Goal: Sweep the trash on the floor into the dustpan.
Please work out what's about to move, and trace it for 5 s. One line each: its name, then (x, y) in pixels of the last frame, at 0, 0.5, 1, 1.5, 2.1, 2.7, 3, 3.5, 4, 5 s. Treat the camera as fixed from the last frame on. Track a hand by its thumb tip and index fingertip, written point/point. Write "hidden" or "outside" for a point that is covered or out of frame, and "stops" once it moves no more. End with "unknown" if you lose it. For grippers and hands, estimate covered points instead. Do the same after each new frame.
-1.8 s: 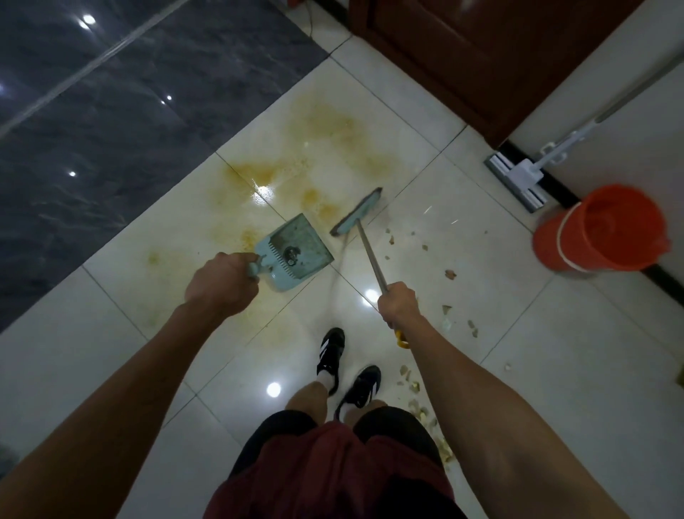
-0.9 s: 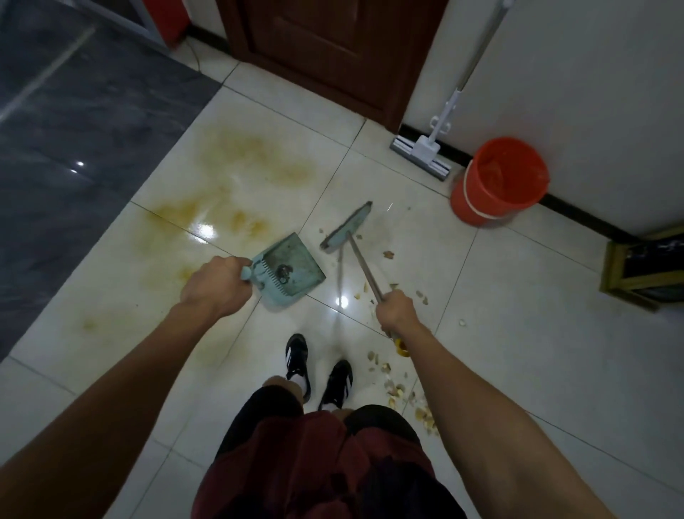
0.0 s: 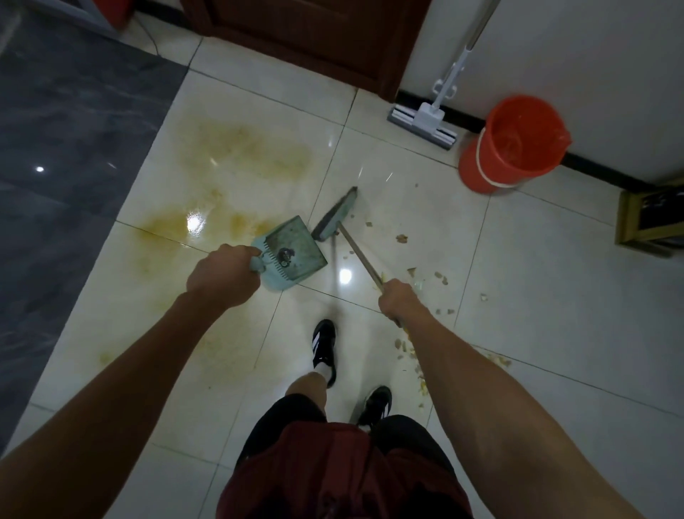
teal dustpan: (290, 254) (341, 305) (409, 362) (426, 376) (352, 342) (413, 367) (433, 373) (412, 287) (393, 180) (437, 266)
teal broom with yellow-tipped handle: (337, 217) (394, 283) (467, 363) (476, 355) (412, 324) (465, 371) (486, 358) (461, 251) (423, 139) (478, 292)
left hand: (252, 269)/(256, 268) (307, 321)/(317, 303) (373, 362)/(379, 352) (385, 374)/(394, 362) (317, 350)/(328, 337) (384, 364)/(395, 349) (407, 365)/(413, 353) (378, 287)/(387, 277) (359, 176)/(364, 174) (409, 269)/(421, 256)
right hand: (386, 296)/(387, 295) (430, 372)/(431, 363) (495, 465)/(492, 451) (500, 460)/(498, 449) (442, 425)/(440, 414) (481, 470)/(478, 453) (495, 463)/(493, 449) (472, 363)/(467, 348) (440, 228)/(437, 226) (472, 392)/(471, 385)

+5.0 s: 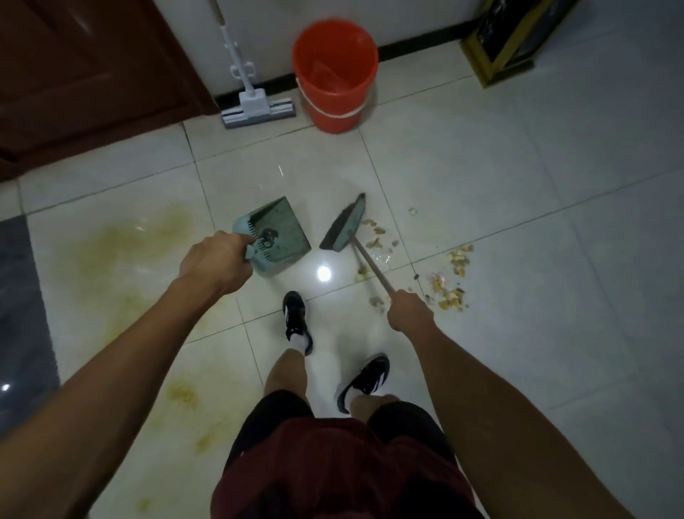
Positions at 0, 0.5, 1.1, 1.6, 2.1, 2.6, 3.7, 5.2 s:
teal dustpan: (274, 235) (372, 282) (320, 212) (312, 173) (349, 173) (350, 93) (420, 135) (457, 123)
teal broom with yellow-tipped handle: (346, 225) (425, 266) (376, 185) (395, 193) (427, 156) (415, 92) (465, 183) (455, 200)
yellowish trash scraps: (420, 273) (464, 313) (432, 262) (415, 263) (428, 266) (428, 266) (431, 265) (424, 255)
left hand: (247, 257)/(256, 237) (334, 283)/(345, 273) (288, 208)/(297, 202) (290, 173)/(295, 167) (321, 158)/(330, 157) (312, 79)/(317, 85) (396, 108)/(404, 117) (454, 88)/(454, 102)
right hand: (398, 309)/(398, 303) (468, 355)/(467, 347) (403, 283)/(409, 282) (408, 283)/(414, 283) (423, 261)/(423, 259) (399, 183)/(400, 187) (393, 273)/(394, 276) (360, 210)/(359, 213)

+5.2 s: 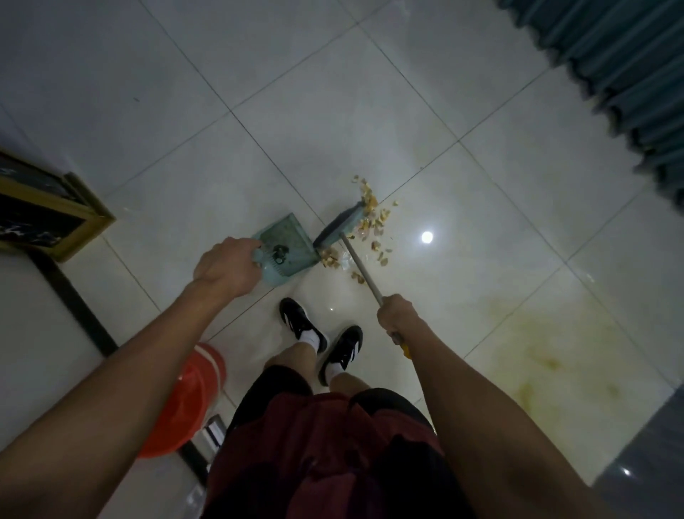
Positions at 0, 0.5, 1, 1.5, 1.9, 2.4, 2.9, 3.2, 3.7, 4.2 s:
teal dustpan: (285, 249) (273, 240) (267, 212) (263, 211) (261, 218) (271, 219) (281, 216) (287, 218) (293, 231) (263, 247)
teal broom with yellow-tipped handle: (341, 226) (326, 161) (340, 150) (342, 192) (333, 210) (365, 141) (394, 148) (406, 156) (387, 208) (360, 232)
yellowish trash scraps: (361, 233) (353, 226) (353, 226) (346, 228) (344, 240) (352, 235) (352, 235) (352, 235) (356, 242) (339, 254)
left hand: (252, 265)/(259, 259) (237, 249)/(244, 245) (225, 227)/(235, 223) (228, 235)/(232, 229) (237, 245)/(242, 235) (253, 246)/(254, 241) (261, 242)/(265, 239) (255, 244)/(268, 234) (262, 263)/(272, 250) (215, 262)/(225, 259)
right hand: (390, 314)/(384, 312) (372, 269)/(370, 260) (357, 228)/(358, 224) (336, 289)/(336, 283) (331, 301)/(331, 295) (350, 293)/(359, 288) (378, 265)/(385, 260) (401, 252)/(405, 248) (390, 303)/(394, 295) (366, 342)/(369, 333)

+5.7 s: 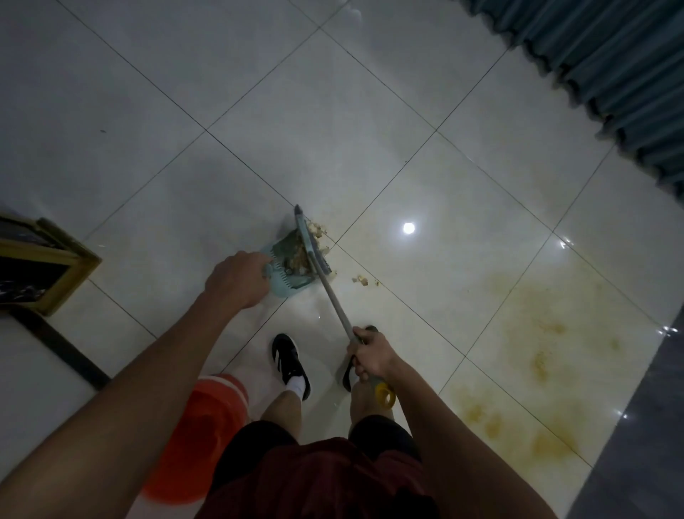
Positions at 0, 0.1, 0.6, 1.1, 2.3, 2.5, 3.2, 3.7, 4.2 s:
teal dustpan: (294, 264) (293, 268) (272, 281) (256, 275) (240, 298) (236, 297) (244, 273) (240, 270) (230, 276)
teal broom with yellow-tipped handle: (311, 244) (298, 243) (290, 232) (290, 210) (266, 236) (271, 245) (320, 228) (300, 239) (251, 244)
yellowish trash scraps: (306, 253) (301, 252) (283, 260) (267, 264) (249, 285) (246, 286) (251, 264) (247, 263) (244, 266)
left hand: (261, 279)/(268, 272) (260, 278)/(264, 273) (233, 285)/(236, 281) (215, 279)/(213, 284) (187, 299)/(189, 297) (185, 298)/(187, 298) (206, 280)/(210, 267) (205, 277)/(210, 268) (194, 285)/(199, 269)
right hand: (358, 350)/(356, 330) (357, 349)/(354, 334) (357, 339)/(362, 311) (350, 301)/(348, 291) (355, 308)/(351, 296) (361, 319)/(355, 305) (387, 326)/(388, 312) (333, 342)/(335, 337) (334, 343)/(335, 323)

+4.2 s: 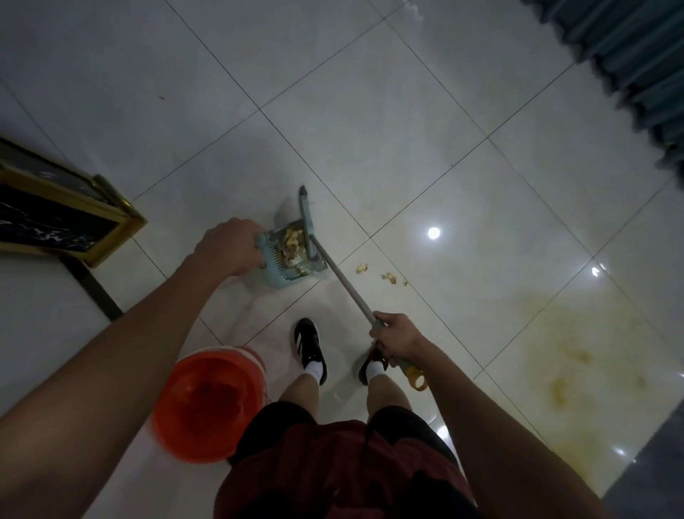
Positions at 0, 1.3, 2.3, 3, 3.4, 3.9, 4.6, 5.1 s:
teal dustpan: (291, 254) (269, 267) (323, 331) (285, 340) (246, 321) (281, 325) (292, 358) (290, 395)
teal broom with yellow-tipped handle: (310, 226) (296, 225) (413, 302) (288, 298) (267, 278) (302, 231) (289, 325) (276, 368)
yellowish trash scraps: (295, 246) (272, 261) (327, 321) (283, 333) (245, 312) (280, 316) (291, 353) (286, 396)
left hand: (258, 256)/(263, 242) (232, 270)/(235, 263) (282, 323)/(283, 316) (237, 338)/(240, 333) (212, 338)/(208, 330) (234, 352)/(241, 354) (259, 385)/(264, 388) (258, 422)/(257, 418)
right hand: (378, 333)/(379, 314) (367, 336)/(370, 316) (432, 404)/(432, 393) (357, 400)/(357, 372) (367, 375)/(362, 357) (408, 315)/(400, 292) (401, 361)/(391, 355) (401, 391)/(387, 376)

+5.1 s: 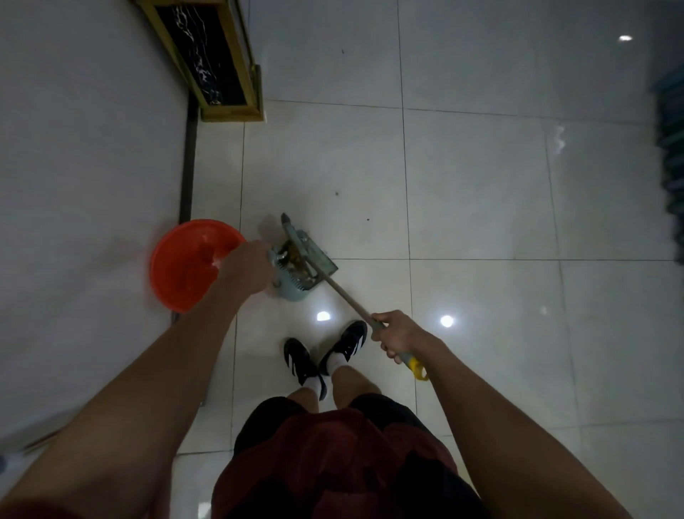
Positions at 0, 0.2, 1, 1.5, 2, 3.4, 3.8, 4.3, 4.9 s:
teal dustpan: (300, 266) (292, 274) (327, 247) (339, 257) (338, 317) (389, 290) (384, 302) (377, 328) (389, 341)
teal broom with yellow-tipped handle: (302, 245) (305, 247) (353, 162) (344, 204) (327, 227) (404, 218) (359, 273) (344, 259) (358, 323)
yellowish trash scraps: (297, 264) (293, 268) (323, 239) (335, 251) (332, 312) (383, 285) (379, 298) (372, 327) (383, 341)
left hand: (266, 263)/(266, 261) (255, 270)/(254, 277) (288, 269)/(291, 267) (303, 295)/(303, 292) (318, 355)/(318, 348) (367, 331)/(363, 322) (365, 337)/(358, 328) (357, 367)/(348, 362) (371, 371)/(368, 369)
right hand: (378, 334)/(372, 321) (383, 335)/(379, 319) (421, 233)/(416, 226) (424, 259)/(417, 251) (425, 263)/(413, 255) (482, 257)/(477, 254) (461, 281)/(453, 281) (446, 268)/(433, 260) (476, 291)/(455, 286)

